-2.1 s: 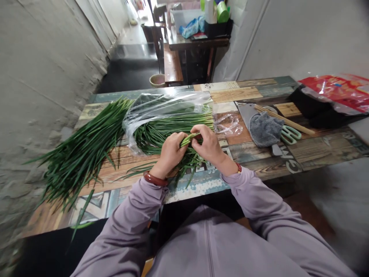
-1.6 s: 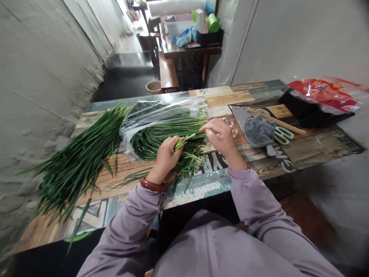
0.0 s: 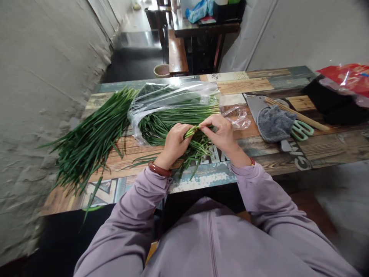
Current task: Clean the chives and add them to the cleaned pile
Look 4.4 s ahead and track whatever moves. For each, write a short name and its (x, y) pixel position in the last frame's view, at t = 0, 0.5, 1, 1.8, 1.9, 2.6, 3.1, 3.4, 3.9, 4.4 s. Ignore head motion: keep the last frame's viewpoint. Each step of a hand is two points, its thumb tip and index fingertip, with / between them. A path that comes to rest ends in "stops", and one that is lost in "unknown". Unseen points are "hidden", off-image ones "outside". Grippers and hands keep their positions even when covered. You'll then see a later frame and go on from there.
thick bunch of chives: (188, 133) (181, 128) (186, 134) (190, 135) (188, 133) (185, 129) (184, 130) (182, 129) (187, 131) (187, 132)
left hand: (194, 131)/(195, 134) (187, 126)/(187, 132) (190, 132)/(189, 135) (194, 134)/(190, 141) (193, 131)/(189, 138) (191, 129)/(188, 136) (191, 129)/(194, 132) (189, 128)/(187, 136) (193, 129)/(188, 137) (193, 130)/(189, 138)
right hand: (202, 125)/(201, 128) (194, 136)/(196, 139) (193, 134)/(192, 134) (203, 124)/(201, 128) (209, 119)/(206, 124) (204, 156)/(205, 156) (199, 126)/(196, 126) (196, 121)/(192, 122) (198, 128)/(194, 121) (203, 125)/(201, 126)

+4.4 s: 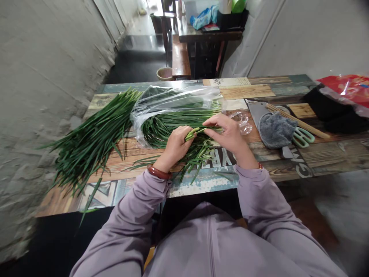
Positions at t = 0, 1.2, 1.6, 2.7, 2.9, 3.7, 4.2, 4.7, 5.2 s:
thick bunch of chives: (190, 135) (194, 138) (195, 138) (175, 128) (176, 127) (178, 128) (190, 136) stops
left hand: (196, 134)/(191, 141) (194, 138)/(196, 138) (193, 138)/(196, 139) (185, 123)/(185, 129) (184, 123)/(185, 128) (187, 124)/(187, 130) (197, 135)/(200, 135) (196, 133)/(190, 142) (196, 135)/(192, 143)
right hand: (206, 130)/(204, 130) (202, 129)/(203, 135) (213, 117)/(213, 124) (211, 134)/(210, 138) (211, 139)/(211, 143) (214, 139)/(214, 142) (206, 130)/(205, 134) (221, 119)/(216, 131) (209, 124)/(204, 129)

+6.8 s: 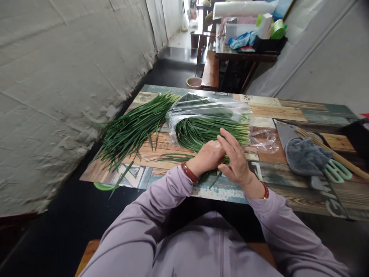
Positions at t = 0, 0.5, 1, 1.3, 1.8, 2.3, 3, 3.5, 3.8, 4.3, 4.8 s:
thick bunch of chives: (199, 138) (198, 136) (205, 129) (210, 127) (210, 129) (316, 129) outside outside outside hidden hidden
left hand: (223, 153)/(225, 152) (231, 150)/(233, 146) (240, 159)/(237, 142) (238, 160)/(234, 156) (223, 145)/(219, 132) (219, 141)/(213, 123) (239, 109)/(237, 99) (253, 161)/(244, 163) (200, 141)/(199, 146) (339, 220)/(305, 168) (245, 190)/(240, 172)
right hand: (222, 167)/(222, 135) (216, 151)/(214, 142) unknown

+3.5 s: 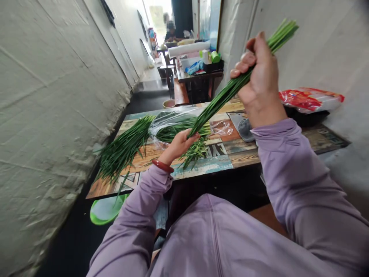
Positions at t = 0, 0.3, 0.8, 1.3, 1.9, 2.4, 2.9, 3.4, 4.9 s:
thick bunch of chives: (231, 89) (253, 82) (217, 109) (211, 118) (186, 146) (132, 132) (132, 138) hidden hidden
left hand: (199, 135)/(198, 139) (170, 136)/(172, 140) (202, 131)/(202, 124) (190, 145)/(189, 140) (197, 151)/(193, 157) (134, 129)/(132, 128) (149, 131)/(140, 127) (158, 137)/(154, 129) (202, 150)/(207, 144)
right hand: (261, 17)/(252, 45) (302, 27)/(296, 36) (215, 41)/(212, 67) (208, 72)/(210, 86) (181, 127)/(183, 133) (209, 127)/(210, 127) (212, 128)/(212, 128) (213, 128)/(213, 129) (211, 129)/(210, 131)

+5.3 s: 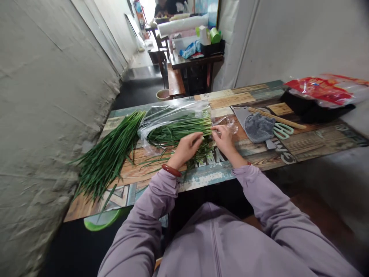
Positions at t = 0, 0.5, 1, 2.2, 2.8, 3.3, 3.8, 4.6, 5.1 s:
thin bunch of chives: (201, 136) (178, 131) (173, 134) (189, 142) (187, 146) (187, 147) (183, 141) (179, 135) (173, 132)
left hand: (201, 140)/(203, 135) (184, 132)/(188, 129) (179, 129)/(178, 134) (184, 128)/(188, 131) (196, 135)/(198, 142) (196, 138)/(199, 144) (190, 135)/(191, 140) (185, 131)/(182, 136) (177, 131)/(178, 132)
right hand: (213, 132)/(211, 130) (210, 130)/(209, 132) (205, 116)/(206, 117) (202, 123)/(201, 125) (208, 119)/(206, 125) (195, 132)/(197, 135) (204, 122)/(205, 126) (215, 113)/(212, 122) (207, 132)/(208, 133)

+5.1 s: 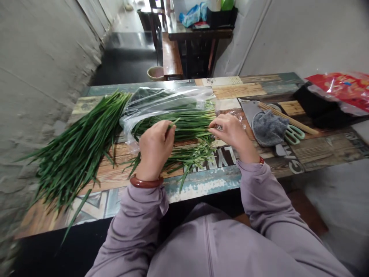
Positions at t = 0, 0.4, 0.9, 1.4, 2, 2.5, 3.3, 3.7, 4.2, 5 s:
thin bunch of chives: (167, 129) (174, 127) (183, 131) (188, 135) (189, 136) (191, 136) (191, 135) (187, 135) (190, 136) (187, 132)
left hand: (173, 127)/(173, 129) (178, 127)/(180, 125) (187, 132)/(186, 131) (192, 136)/(189, 137) (194, 136)/(194, 144) (194, 136)/(191, 144) (192, 137)/(190, 143) (189, 137)/(188, 139) (194, 138)/(193, 141) (192, 134)/(190, 141)
right hand: (210, 129)/(210, 130) (211, 126)/(210, 127) (210, 126)/(209, 123) (202, 128)/(205, 123) (198, 134)/(200, 123) (198, 136)/(199, 121) (218, 124)/(215, 119) (208, 131)/(207, 128) (202, 129)/(201, 132) (206, 123)/(200, 132)

